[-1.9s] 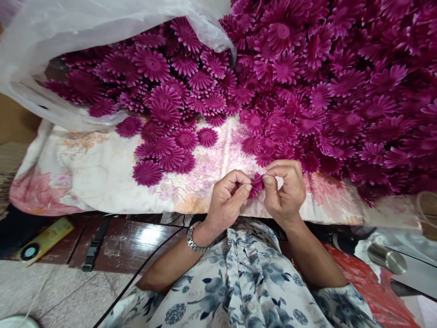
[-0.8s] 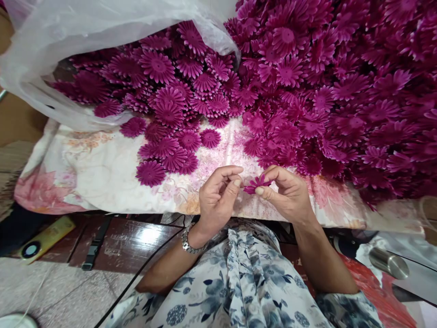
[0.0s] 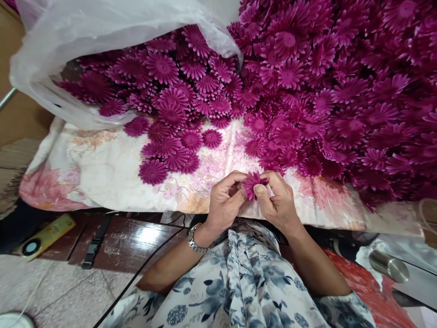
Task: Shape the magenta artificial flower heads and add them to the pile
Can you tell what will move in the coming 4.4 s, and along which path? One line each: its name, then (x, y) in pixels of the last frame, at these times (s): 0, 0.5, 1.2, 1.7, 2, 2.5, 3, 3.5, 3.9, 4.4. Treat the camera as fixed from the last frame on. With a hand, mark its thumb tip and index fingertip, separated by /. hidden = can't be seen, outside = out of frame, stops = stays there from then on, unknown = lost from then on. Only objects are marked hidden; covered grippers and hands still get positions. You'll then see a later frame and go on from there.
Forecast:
magenta artificial flower head: (251, 185) (248, 188) (246, 191) (251, 191) (222, 180) (260, 185) (279, 179) (275, 186) (272, 193) (299, 182)
left hand: (254, 187)/(252, 184) (254, 191)/(247, 190) (249, 190)/(246, 194) (248, 191)/(243, 197) (226, 186)/(221, 186) (249, 187)/(250, 193) (261, 145)/(267, 142) (267, 180)/(272, 183) (272, 194)/(263, 196) (244, 159)/(235, 163)
right hand: (257, 185)/(257, 188) (249, 190)/(261, 155) (253, 189)/(250, 189) (260, 186)/(260, 190) (293, 173)/(290, 177) (271, 183)/(259, 188) (279, 178)/(277, 180) (270, 184)/(275, 194) (262, 202)/(271, 202) (299, 176)/(299, 184)

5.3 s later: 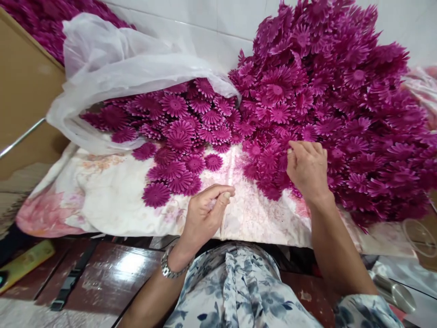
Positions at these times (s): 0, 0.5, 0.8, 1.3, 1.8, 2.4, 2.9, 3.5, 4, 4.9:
magenta artificial flower head: (213, 162) (213, 162) (211, 162) (219, 152) (226, 156) (215, 209) (219, 178) (244, 175) (259, 226) (274, 186)
left hand: (230, 194)/(236, 192) (213, 204)/(220, 201) (211, 203)/(218, 201) (189, 201)/(193, 192) (188, 198)/(188, 186) (187, 203)/(196, 195) (186, 203)/(194, 197) (197, 206)/(204, 200) (215, 210)/(222, 204) (235, 215)/(243, 210)
right hand: (291, 151)/(290, 143) (271, 145)/(276, 145) (214, 163)/(216, 159) (219, 158)/(215, 154) (230, 164)/(225, 168) (226, 201)/(212, 196) (229, 174)/(218, 173) (255, 178)/(242, 176) (268, 214)/(255, 215) (289, 194)/(279, 191)

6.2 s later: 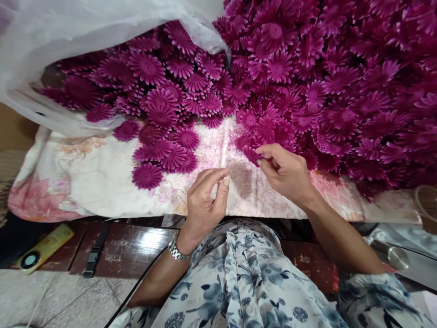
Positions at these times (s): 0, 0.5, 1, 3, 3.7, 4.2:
magenta artificial flower head: (254, 156) (226, 172) hidden hidden (223, 173) (230, 174)
left hand: (227, 182)/(232, 173) (214, 142)/(230, 166) (233, 134)/(243, 127) (200, 155)/(202, 122) (217, 157)/(225, 143) (233, 176)/(233, 143)
right hand: (264, 162)/(255, 155) (246, 189)/(235, 187) (221, 99)/(205, 85) (182, 199)/(188, 147) (232, 175)/(227, 157) (239, 179)/(238, 163)

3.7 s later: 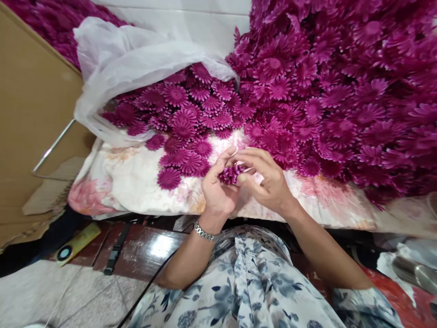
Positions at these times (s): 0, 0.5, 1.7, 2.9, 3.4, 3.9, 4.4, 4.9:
magenta artificial flower head: (230, 174) (236, 176) (245, 183) (243, 174) (248, 161) (247, 158) (246, 158) (250, 159)
left hand: (225, 162)/(232, 150) (239, 177)/(239, 150) (254, 191)/(254, 184) (245, 169)/(244, 176) (251, 156)/(249, 163) (247, 154)/(244, 161) (245, 151)/(246, 148) (253, 158)/(251, 151)
right hand: (237, 175)/(233, 161) (244, 180)/(243, 166) (251, 184)/(256, 185) (248, 170)/(250, 165) (256, 151)/(255, 158) (259, 139)/(259, 133) (274, 122)/(273, 120) (258, 132)/(259, 139)

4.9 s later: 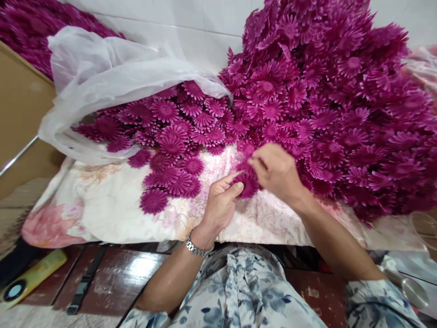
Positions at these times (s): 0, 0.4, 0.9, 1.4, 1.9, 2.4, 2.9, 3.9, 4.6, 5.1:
magenta artificial flower head: (246, 183) (238, 180) stops
left hand: (250, 184)/(246, 174) (240, 174)/(241, 172) (241, 175)/(241, 171) (240, 177)/(241, 170) (243, 180)/(240, 168) (241, 177)/(242, 169) (240, 177)/(241, 173) (242, 181)/(242, 170) (240, 178)/(240, 172) (240, 178)/(239, 173)
right hand: (254, 155)/(254, 162) (237, 179)/(242, 179) (254, 146)/(258, 138) (271, 129)/(274, 129) (249, 155)/(251, 162) (236, 178)/(242, 180) (260, 153)/(264, 146) (239, 180)/(243, 185) (240, 182)/(245, 180) (243, 175)/(238, 177)

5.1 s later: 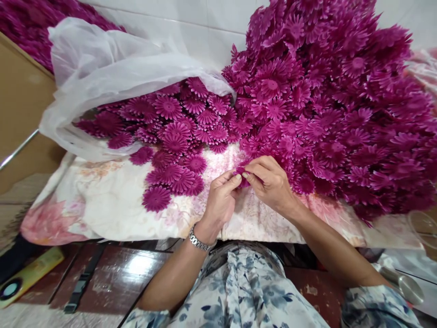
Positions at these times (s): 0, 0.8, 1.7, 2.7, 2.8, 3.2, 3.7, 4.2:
magenta artificial flower head: (242, 175) (245, 179) (247, 182) (245, 178) (243, 178) (240, 182) (243, 187) (240, 178)
left hand: (245, 175)/(244, 171) (248, 177)/(243, 186) (249, 179)/(241, 193) (247, 177)/(239, 188) (244, 176)/(238, 186) (247, 178)/(241, 180) (243, 174)/(239, 187) (244, 176)/(239, 177)
right hand: (248, 173)/(243, 174) (244, 176)/(248, 181) (254, 172)/(255, 179) (252, 174)/(247, 180) (248, 180)/(246, 176) (251, 181)/(250, 180) (250, 179)/(249, 181) (280, 138)/(284, 126)

